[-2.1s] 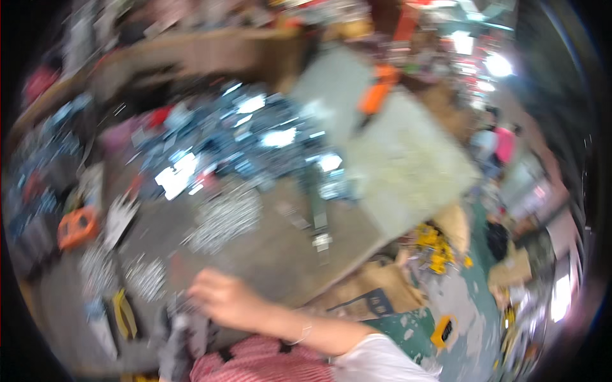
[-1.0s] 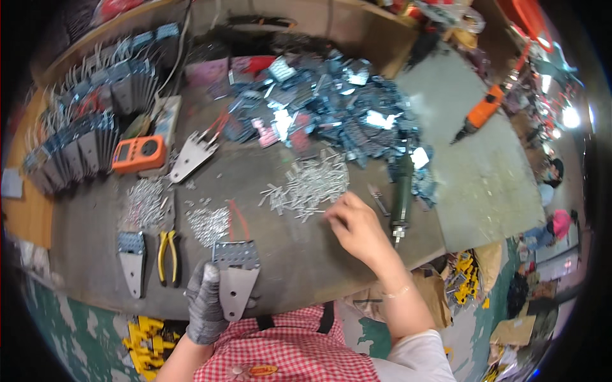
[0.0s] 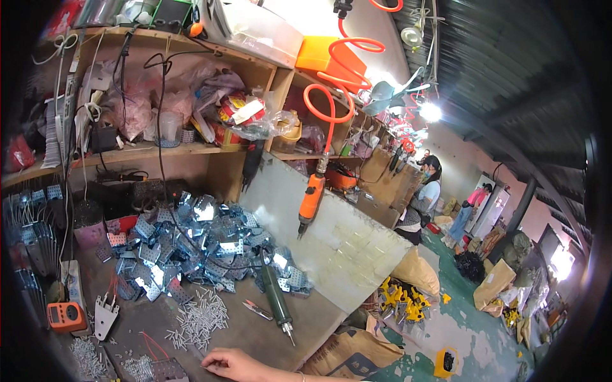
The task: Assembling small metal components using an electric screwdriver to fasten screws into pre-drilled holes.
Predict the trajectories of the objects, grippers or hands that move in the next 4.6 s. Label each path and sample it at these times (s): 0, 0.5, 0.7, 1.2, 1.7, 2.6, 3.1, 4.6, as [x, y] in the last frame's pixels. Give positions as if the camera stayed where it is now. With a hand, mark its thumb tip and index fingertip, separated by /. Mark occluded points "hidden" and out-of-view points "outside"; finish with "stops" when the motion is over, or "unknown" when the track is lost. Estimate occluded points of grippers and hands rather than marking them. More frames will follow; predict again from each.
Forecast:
triangular metal plate with red wires: [172, 374] outside outside outside outside [196, 370] [193, 357] outside
left hand: outside/[172, 380] outside outside outside outside/[191, 381] [175, 278]/[169, 267] [188, 378]/[181, 369] outside/[170, 377]
right hand: [211, 373]/[205, 366] [210, 374]/[203, 368] [203, 379]/[197, 374] [203, 378]/[199, 373] outside/[189, 375] [228, 360]/[232, 341] [205, 372]/[201, 352] outside/[196, 379]

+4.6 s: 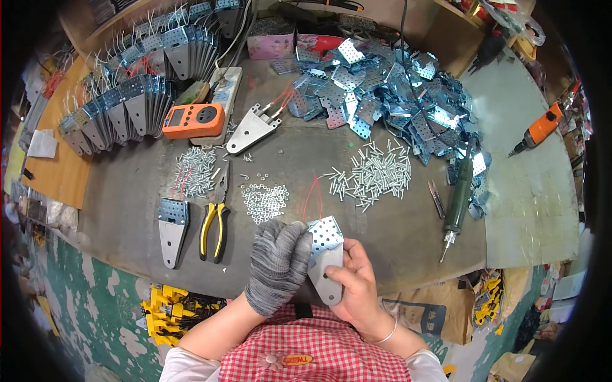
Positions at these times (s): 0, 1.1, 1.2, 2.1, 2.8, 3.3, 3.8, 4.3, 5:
green electric screwdriver: [460, 198] [460, 198] [460, 198] [460, 198] [452, 194] [433, 232] [419, 230] stops
triangular metal plate with red wires: [327, 265] [366, 246] [366, 245] [338, 245] [336, 261] [350, 258] stops
left hand: [305, 239]/[301, 229] [289, 172]/[282, 162] [282, 160]/[275, 153] [329, 247]/[325, 235] [321, 250]/[330, 234] [338, 255]/[345, 238] [337, 261]/[353, 242] [338, 259]/[357, 243] [342, 265]/[359, 241]
right hand: [326, 271]/[329, 243] [374, 253]/[372, 227] [373, 252]/[373, 227] [330, 266]/[347, 235] [437, 210]/[456, 198] [443, 214]/[440, 207] [436, 215]/[435, 208] stops

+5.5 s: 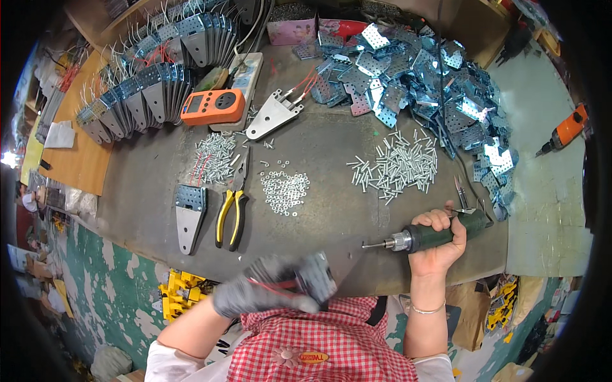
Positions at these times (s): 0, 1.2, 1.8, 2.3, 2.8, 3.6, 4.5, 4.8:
green electric screwdriver: [437, 234] [433, 246] [437, 241] [464, 206] stops
triangular metal plate with red wires: [318, 277] [349, 241] [343, 238] [336, 243] [355, 280] [159, 187] hidden hidden
triangular metal plate with perforated bracket: [189, 219] [189, 219] [189, 219] [189, 219] [189, 219] [148, 188] hidden hidden
triangular metal plate with red wires: [273, 115] [273, 115] [273, 115] [273, 115] [273, 115] [273, 115] [276, 108] [290, 123]
left hand: [312, 317]/[330, 274] [333, 264]/[334, 254] [323, 274]/[342, 269] [314, 270]/[334, 256] [351, 286]/[363, 267] [178, 209]/[144, 190] [290, 118]/[284, 95] [307, 133]/[288, 93]
right hand: [457, 221]/[453, 205] [454, 236]/[453, 221] [450, 232]/[448, 218] [463, 214]/[482, 198] [506, 225]/[509, 216] [400, 229]/[403, 222] [387, 228]/[393, 223] [392, 232]/[397, 230]

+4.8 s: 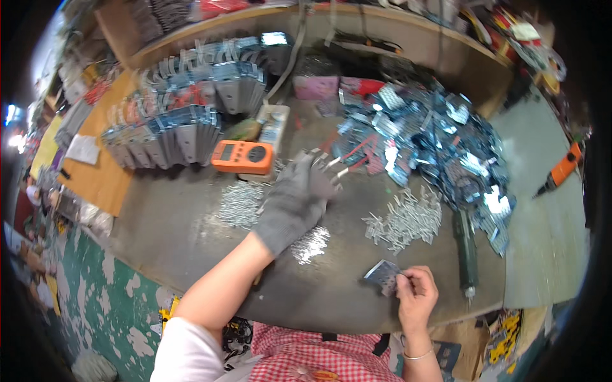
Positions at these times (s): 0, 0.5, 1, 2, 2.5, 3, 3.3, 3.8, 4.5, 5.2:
triangular metal plate with red wires: [314, 180] [315, 301] [319, 295] [327, 291] [325, 290] [346, 287] [387, 280] [386, 286] [358, 293] [358, 294]
blue perforated metal bracket: [384, 276] [322, 284] [326, 271] [332, 263] [330, 263] [351, 261] hidden hidden hidden hidden
blue perforated metal bracket: hidden hidden hidden hidden hidden hidden hidden [333, 173] [345, 277] [355, 266]
blue perforated metal bracket: hidden hidden hidden hidden hidden hidden hidden [344, 163] [339, 179] [339, 179]
left hand: [329, 191]/[315, 153] [310, 285]/[320, 279] [303, 281]/[321, 274] [306, 273]/[321, 274] [306, 273]/[320, 273] [338, 289]/[340, 277] [368, 233]/[365, 214] [327, 168]/[322, 157] [328, 281]/[328, 271] [330, 267]/[331, 253]
right hand: [400, 279]/[404, 277] [394, 255]/[395, 248] [387, 243]/[383, 234] [354, 279]/[358, 272] [350, 282]/[351, 273] [346, 282]/[351, 264] [384, 290]/[398, 264] [384, 295]/[400, 273] [361, 298]/[370, 275] [364, 296]/[370, 273]

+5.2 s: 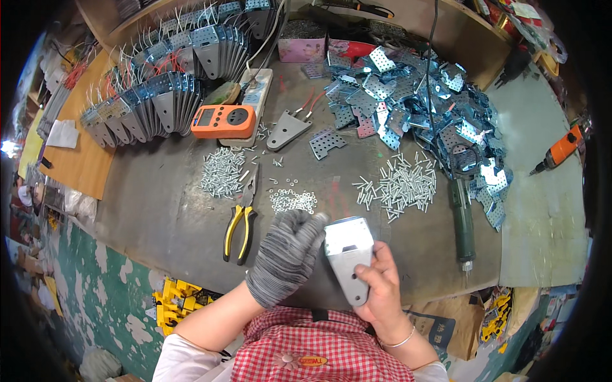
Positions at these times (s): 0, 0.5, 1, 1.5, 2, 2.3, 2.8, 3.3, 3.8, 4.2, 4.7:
green electric screwdriver: [463, 223] [463, 223] [455, 224] [445, 224] [433, 225] [432, 228] [433, 229] [432, 231] [422, 233] [410, 231] [422, 241]
triangular metal plate with red wires: [351, 265] [364, 261] [374, 263] [364, 256] [350, 260] [353, 261] [354, 261] [358, 262] [328, 265] [344, 252] [344, 252]
blue perforated metal bracket: [347, 236] [362, 234] [356, 233] [348, 233] [340, 233] [341, 233] [344, 236] [353, 236] [313, 273] [341, 279] [341, 279]
left hand: [320, 237]/[321, 221] [332, 232]/[336, 214] [357, 265]/[368, 249] [359, 250]/[362, 242] [342, 266]/[357, 247] [344, 267]/[358, 247] [342, 268]/[363, 253] [349, 268]/[368, 248] [313, 308]/[320, 263] [308, 278]/[319, 260] [323, 270]/[323, 256]
right hand: [358, 268]/[363, 243] [366, 266]/[381, 242] [367, 274]/[382, 244] [457, 231]/[467, 209] [450, 213]/[447, 200] [447, 215]/[446, 204] [445, 217]/[444, 205] [450, 217]/[447, 203] [441, 222]/[437, 207] [433, 219]/[429, 201] [440, 234]/[439, 217]

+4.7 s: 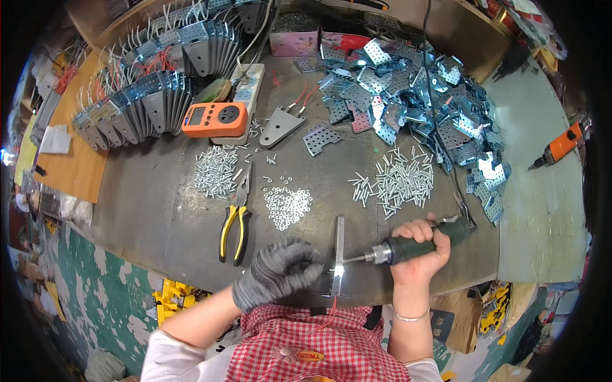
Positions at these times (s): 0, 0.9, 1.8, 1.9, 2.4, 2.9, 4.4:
green electric screwdriver: [419, 244] [423, 256] [465, 206] stops
triangular metal plate with red wires: [339, 253] [339, 254] [363, 280] [344, 275] [209, 197] [150, 108] hidden
triangular metal plate with red wires: [280, 126] [280, 126] [280, 126] [280, 126] [280, 126] [280, 126] [308, 269]
blue perforated metal bracket: [336, 282] [340, 283] [382, 279] [364, 272] [215, 176] [144, 91] hidden
blue perforated metal bracket: hidden hidden hidden hidden [359, 223] [351, 234] [336, 256]
left hand: [317, 272]/[317, 258] [323, 292]/[340, 275] [354, 291]/[361, 274] [338, 294]/[345, 273] [222, 215]/[195, 196] [165, 105]/[147, 112] [315, 271]/[311, 251]
right hand: [438, 234]/[437, 217] [443, 246]/[444, 232] [405, 173]/[402, 155] [403, 158]/[400, 142] [375, 222]/[375, 213] [368, 231]/[374, 227] [352, 254]/[357, 247]

